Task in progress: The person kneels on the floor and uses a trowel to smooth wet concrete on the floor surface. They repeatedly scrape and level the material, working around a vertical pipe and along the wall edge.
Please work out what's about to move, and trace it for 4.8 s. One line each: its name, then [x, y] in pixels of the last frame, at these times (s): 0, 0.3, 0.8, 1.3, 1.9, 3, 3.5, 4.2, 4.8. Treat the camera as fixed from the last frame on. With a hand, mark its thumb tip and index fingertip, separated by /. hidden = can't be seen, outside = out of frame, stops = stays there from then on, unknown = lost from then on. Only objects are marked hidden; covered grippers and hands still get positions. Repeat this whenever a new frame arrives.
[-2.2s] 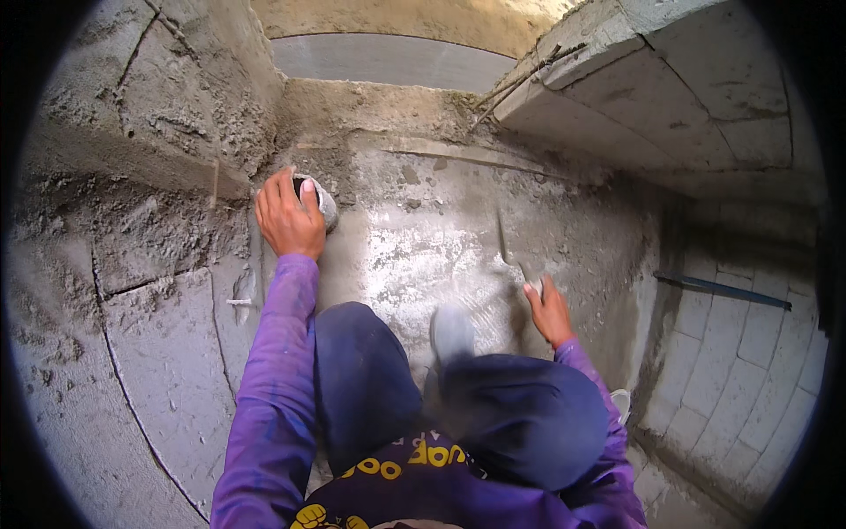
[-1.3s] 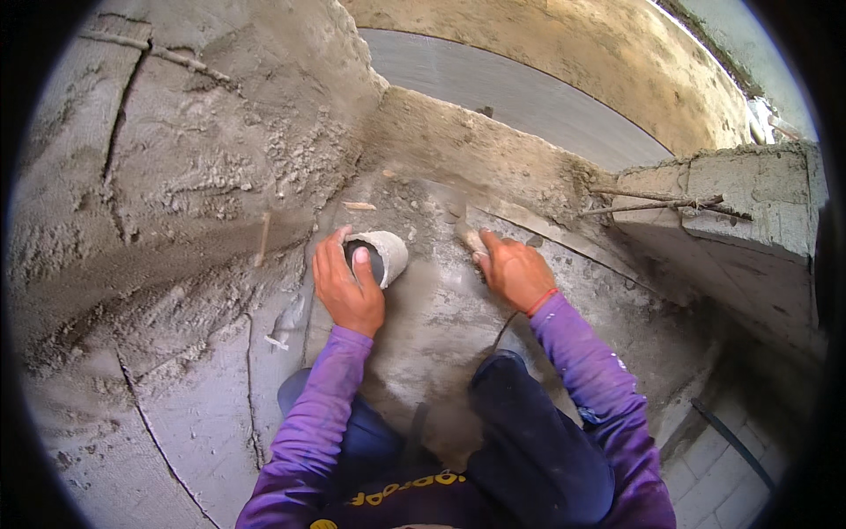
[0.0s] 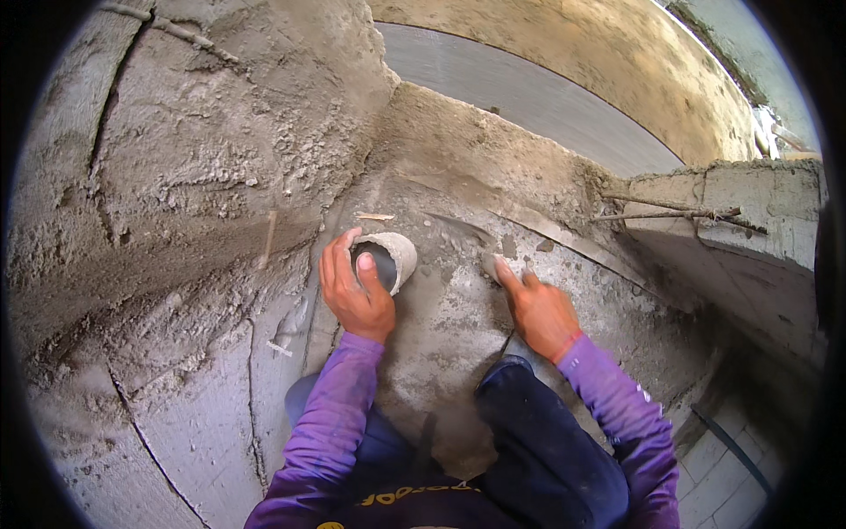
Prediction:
pointed steel trowel: [476, 238] [518, 243] [540, 253] [551, 270] [533, 240] [506, 238] [512, 232] [499, 226] [499, 225]
right hand: [525, 298]/[505, 260] [545, 315]/[539, 276] [552, 309]/[552, 276] [556, 329]/[562, 298] [561, 305]/[553, 272] [546, 291]/[536, 252] [543, 284]/[535, 248] [530, 288]/[522, 247] [520, 288]/[514, 247]

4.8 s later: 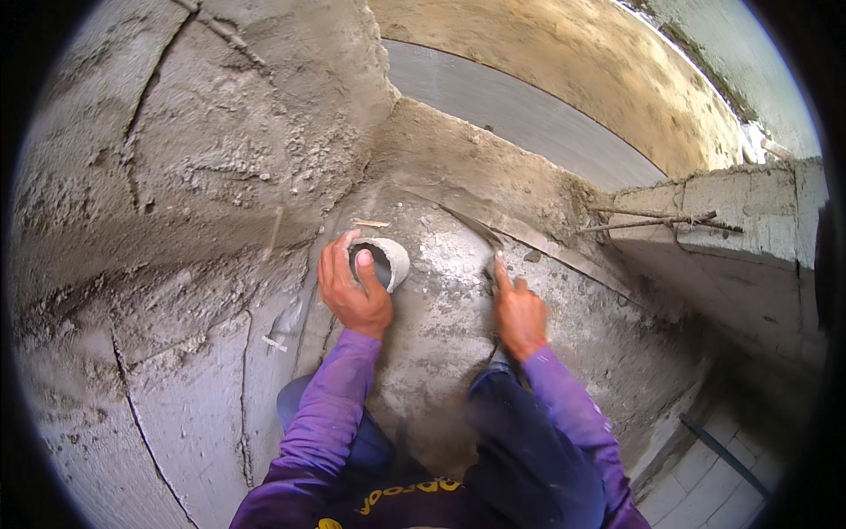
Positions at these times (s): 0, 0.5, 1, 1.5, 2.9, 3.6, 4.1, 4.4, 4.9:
pointed steel trowel: [486, 235] [481, 232] [464, 240] [481, 251] [434, 231] [459, 220] [449, 210] [431, 200] [438, 204]
right hand: [506, 296]/[501, 256] [506, 287]/[497, 248] [507, 279]/[491, 244] [519, 294]/[496, 260] [471, 268]/[459, 240] [486, 281]/[484, 242] [477, 271]/[470, 227] [465, 263]/[454, 216] [477, 240]/[461, 212]

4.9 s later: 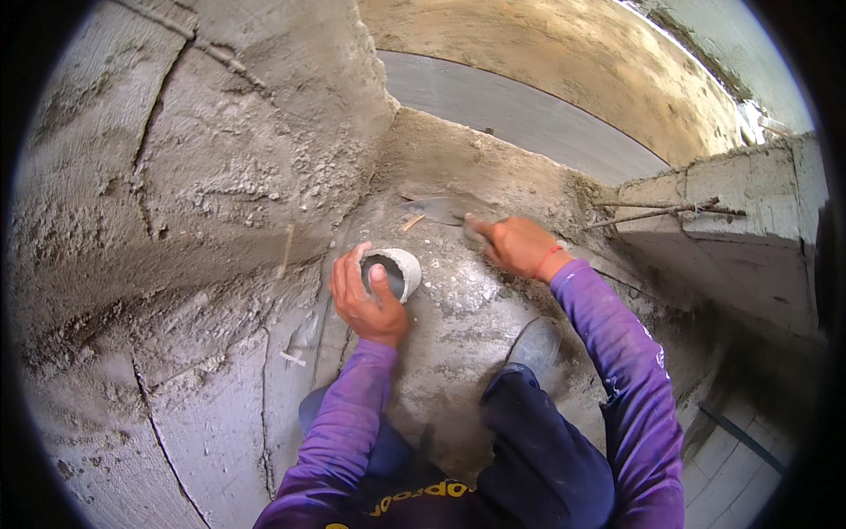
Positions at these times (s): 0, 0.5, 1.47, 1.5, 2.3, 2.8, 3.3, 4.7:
pointed steel trowel: [447, 212] [439, 224] [465, 225] [466, 233] [486, 277] [475, 269] [438, 324] [532, 339]
left hand: [379, 263]/[366, 244] [376, 266]/[363, 248] [374, 270]/[365, 248] [378, 269]/[369, 247] [376, 249]/[366, 242] [390, 227]/[376, 236] [386, 222]/[372, 225] [377, 221]/[364, 227]
right hand: [487, 245]/[470, 218] [490, 267]/[466, 231] [498, 289]/[488, 256] [500, 288]/[487, 256] [516, 313]/[505, 283] [503, 318]/[503, 291] [433, 338]/[443, 323] [521, 372]/[524, 367]

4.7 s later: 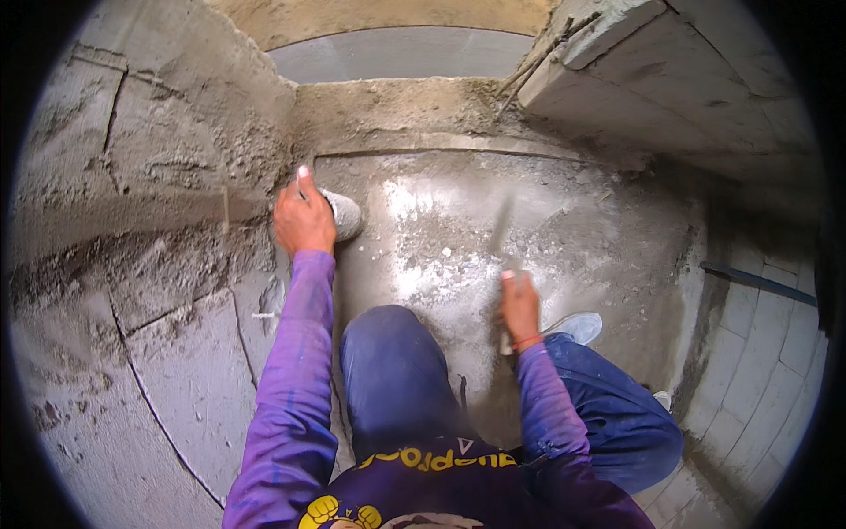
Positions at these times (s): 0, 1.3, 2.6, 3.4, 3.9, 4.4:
pointed steel trowel: [501, 241] [465, 305] [504, 231] [374, 197] [394, 185] [383, 173]
left hand: [305, 169]/[301, 185] [305, 165]/[303, 182] [312, 167]/[304, 182] [294, 189]/[293, 199] [291, 192]/[294, 202] [284, 200]/[290, 204]
right hand: [501, 274]/[506, 272] [470, 313]/[478, 304] [517, 256]/[527, 250] [407, 190]/[416, 179] [430, 180]/[442, 170] [419, 155]/[430, 146]

